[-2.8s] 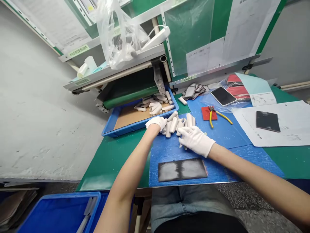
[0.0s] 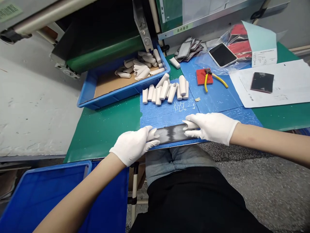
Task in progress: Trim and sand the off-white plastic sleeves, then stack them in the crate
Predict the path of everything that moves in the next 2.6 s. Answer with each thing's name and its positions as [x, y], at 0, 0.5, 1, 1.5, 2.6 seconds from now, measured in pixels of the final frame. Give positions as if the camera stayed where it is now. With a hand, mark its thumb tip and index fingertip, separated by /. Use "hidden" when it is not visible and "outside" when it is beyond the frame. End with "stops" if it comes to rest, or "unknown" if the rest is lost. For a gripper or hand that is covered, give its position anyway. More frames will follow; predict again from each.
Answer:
off-white plastic sleeve: [191, 126] [178, 131] [180, 132] [177, 134] [180, 131]
off-white plastic sleeve: [152, 135] [161, 134] [157, 135] [160, 137] hidden
left hand: [155, 139]/[148, 133] [162, 136]/[159, 128] [159, 137]/[156, 132] [160, 139]/[158, 132] unknown
right hand: [188, 130]/[193, 124] [181, 130]/[179, 127] [181, 131]/[186, 130] [179, 133]/[182, 130] [182, 137]/[181, 128]

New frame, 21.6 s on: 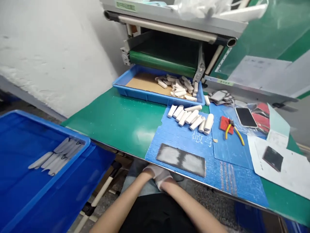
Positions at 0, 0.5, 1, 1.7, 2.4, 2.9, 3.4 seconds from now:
off-white plastic sleeve: [171, 111] [168, 110] hidden hidden [167, 150] [150, 154] [144, 134]
off-white plastic sleeve: [209, 123] [209, 123] [216, 117] [189, 156] [188, 160] [207, 176] [216, 153]

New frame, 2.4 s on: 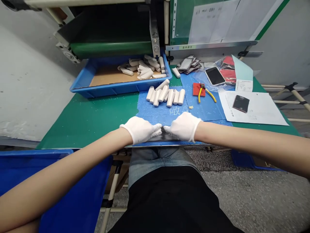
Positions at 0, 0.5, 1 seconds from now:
off-white plastic sleeve: [156, 133] [142, 141] [130, 127]
off-white plastic sleeve: [169, 132] [188, 138] [192, 117]
left hand: [156, 136]/[155, 130] [142, 140]/[142, 136] [133, 129]/[125, 125]
right hand: [177, 133]/[175, 132] [188, 136]/[186, 134] [190, 123]/[189, 114]

